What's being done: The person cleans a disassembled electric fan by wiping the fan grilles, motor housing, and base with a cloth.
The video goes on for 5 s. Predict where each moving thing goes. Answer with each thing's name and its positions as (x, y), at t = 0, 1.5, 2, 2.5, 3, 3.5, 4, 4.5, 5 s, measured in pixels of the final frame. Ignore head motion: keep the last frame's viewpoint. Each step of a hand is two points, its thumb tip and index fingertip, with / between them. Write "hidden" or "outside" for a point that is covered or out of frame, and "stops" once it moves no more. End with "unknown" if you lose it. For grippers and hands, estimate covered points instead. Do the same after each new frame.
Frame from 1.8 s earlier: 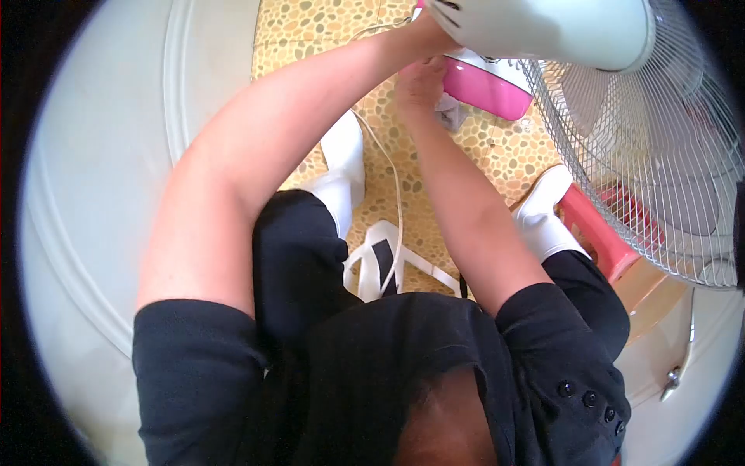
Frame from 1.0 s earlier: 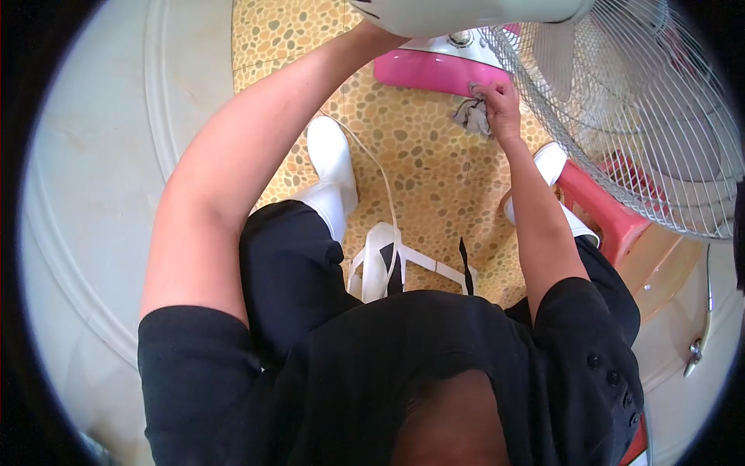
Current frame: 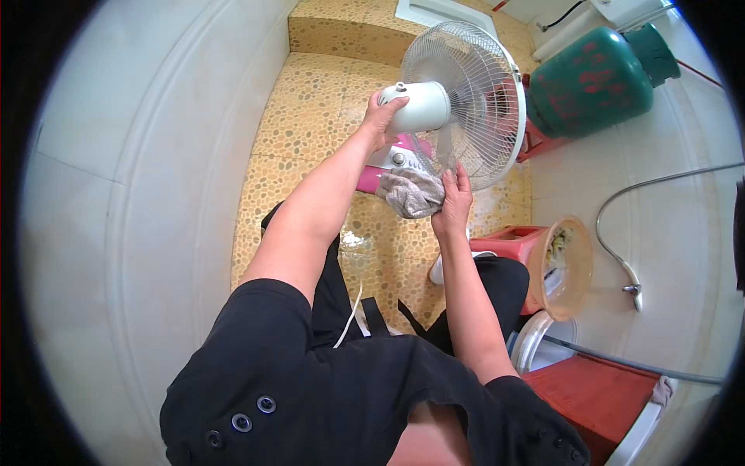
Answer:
white electric fan with pink base: (442, 116) (432, 108) (448, 113) (450, 113) (482, 141) (470, 135) (470, 153) (459, 129) (469, 123)
small gray rag: (411, 192) (459, 105) (497, 77) (495, 153) (542, 141) (488, 193) (542, 135) (507, 138) (495, 141)
left hand: (411, 99)/(385, 92) (426, 108)/(395, 75) (435, 103)/(413, 89) (432, 102)/(406, 83) (533, 90)/(511, 48) (519, 85)/(493, 44) (501, 71)/(496, 52) (498, 80)/(478, 59) (503, 79)/(483, 70)
right hand: (446, 171)/(450, 159) (468, 101)/(494, 77) (493, 93)/(487, 81) (492, 178)/(493, 164) (550, 140)/(557, 130) (488, 193)/(498, 186) (521, 143)/(547, 133) (502, 147)/(508, 144) (491, 147)/(504, 140)

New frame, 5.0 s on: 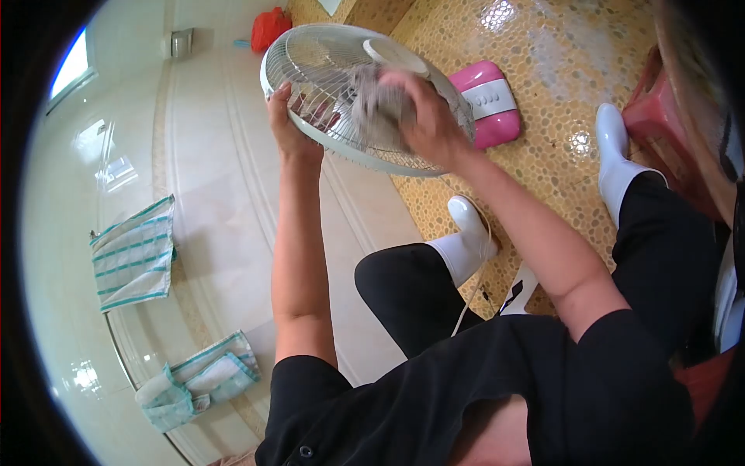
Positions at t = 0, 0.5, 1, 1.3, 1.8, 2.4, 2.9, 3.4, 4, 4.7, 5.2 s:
white electric fan with pink base: (367, 105) (375, 102) (379, 109) (377, 102) (382, 100) (376, 109) (378, 110) (362, 107) (372, 114) (358, 82) (327, 132)
small gray rag: (378, 103) (368, 67) (318, 46) (447, 69) (419, 114) (455, 83) (470, 122) (405, 132) (461, 95) (314, 101) (253, 77)
left hand: (284, 86)/(300, 72) (285, 78)/(305, 60) (288, 86)/(304, 74) (285, 80)/(302, 70) (279, 83)/(297, 73) (280, 97)/(288, 83) (278, 88)/(292, 77) (276, 94)/(292, 81) (279, 101)/(287, 86) (282, 106)/(288, 88) (281, 113)/(268, 99)
right hand: (388, 108)/(388, 77) (358, 86)/(378, 59) (331, 46)/(334, 26) (447, 71)/(451, 58) (414, 139)/(418, 110) (454, 87)/(456, 76) (469, 140)/(476, 126) (383, 178)/(397, 145) (463, 103)/(469, 97) (301, 152)/(295, 126) (244, 88)/(244, 79)

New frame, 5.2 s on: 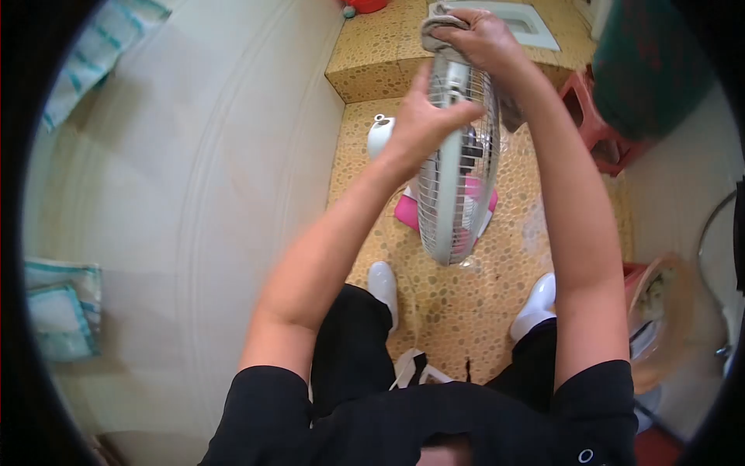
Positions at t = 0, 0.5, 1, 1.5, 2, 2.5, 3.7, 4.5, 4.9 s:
small gray rag: (448, 35) (496, 20) (533, 41) (541, 191) (539, 92) (528, 59) (501, 194) (392, 164) (406, 180)
left hand: (477, 110)/(435, 66) (416, 192)/(409, 213) (419, 221)/(459, 258) (449, 225)/(483, 216) (428, 223)/(443, 247) (433, 220)/(470, 253) (448, 240)/(493, 230) (353, 207)/(351, 187) (429, 218)/(416, 188)
right hand: (433, 31)/(432, 23) (433, 23)/(447, 16) (403, 125)/(410, 118) (408, 260)/(412, 249) (327, 127)/(342, 98) (409, 118)/(417, 106) (406, 261)/(399, 220) (505, 300)/(518, 264) (492, 318)/(501, 287)

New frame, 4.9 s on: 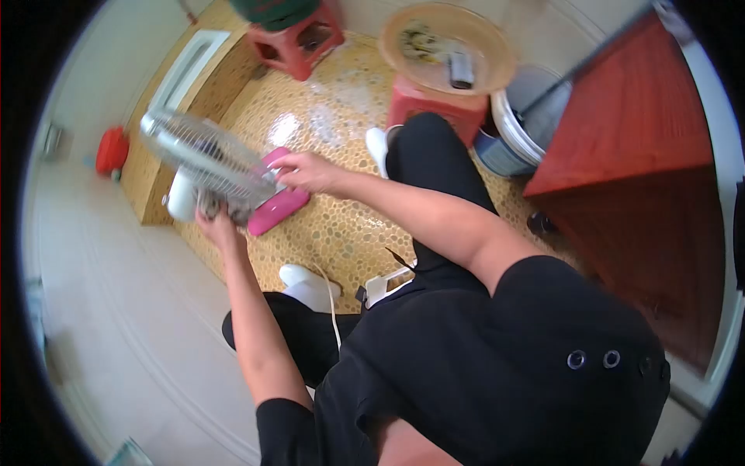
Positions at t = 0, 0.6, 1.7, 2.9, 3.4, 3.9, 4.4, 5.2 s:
small gray rag: (221, 207) (265, 187) (462, 172) stops
larger gray towel: hidden hidden hidden hidden outside (215, 255) (293, 194) (184, 115)
left hand: (218, 200)/(199, 197) (292, 208)/(261, 179) (228, 190)/(213, 172) (265, 148)/(258, 123) (115, 69)/(166, 18) (187, 245)/(181, 245) (242, 214)/(214, 193) (172, 124)/(148, 132)
right hand: (276, 185)/(267, 170) (279, 210)/(268, 166) (460, 160)/(463, 140) unknown

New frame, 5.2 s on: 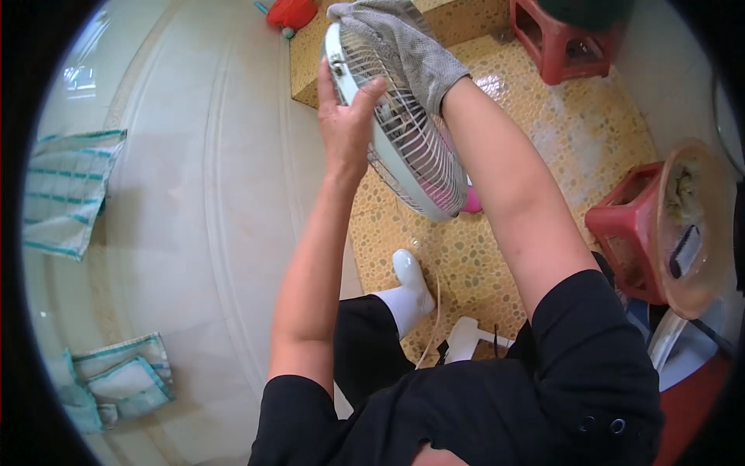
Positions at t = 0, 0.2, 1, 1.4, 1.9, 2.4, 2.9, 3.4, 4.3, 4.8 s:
white electric fan with pink base: (398, 128) (392, 128) (380, 131) (381, 134) (376, 135) (372, 149) (372, 138) (373, 140) (372, 140) (372, 169)
larger gray towel: (402, 49) (427, 84) (421, 81) (474, 123) (437, 139) (390, 48) (400, 31) (461, 134) (405, 31) (385, 33)
left hand: (381, 83)/(335, 59) (380, 75)/(331, 67) (348, 93)/(343, 86) (346, 103)/(338, 91) (342, 100)/(335, 90) (327, 95)/(328, 82) (338, 88)/(312, 72) (324, 105)/(310, 77) (340, 105)/(313, 73) (336, 106)/(318, 80)
right hand: (362, 21)/(350, 20) (413, 78)/(407, 67) (414, 68)/(405, 62) (452, 103)/(449, 104) (425, 147)/(418, 149) (371, 50)/(364, 58) (358, 19)/(358, 27) (483, 109)/(477, 107) (414, 26)/(412, 37) (316, 75)/(318, 68)

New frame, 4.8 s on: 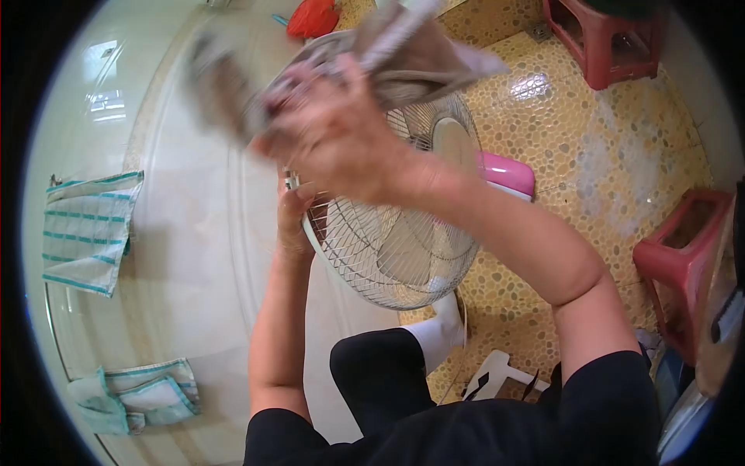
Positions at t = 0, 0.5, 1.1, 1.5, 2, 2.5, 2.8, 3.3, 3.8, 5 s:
white electric fan with pink base: (390, 210) (378, 183) (390, 180) (385, 197) (373, 185) (387, 179) (394, 180) (392, 176) (402, 178) (400, 178)
larger gray towel: (361, 64) (476, 100) (495, 163) (408, 96) (326, 101) (430, 94) (411, 55) (432, 54) (453, 45) (486, 103)
left hand: (304, 181)/(301, 130) (303, 207)/(299, 126) (299, 195)/(299, 124) (319, 152)/(283, 115) (294, 158)/(287, 113) (300, 153)/(292, 110) (310, 178)/(295, 119) (302, 159)/(293, 110) (308, 185)/(294, 122) (301, 190)/(292, 129)
right hand: (261, 158)/(281, 131) (347, 45)/(343, 54) (485, 112)/(470, 123) (381, 158)/(372, 130) (335, 106)/(328, 84) (416, 138)/(403, 111) (386, 89)/(378, 69) (416, 89)/(411, 76) (427, 50)/(420, 44) (447, 56)/(449, 55)

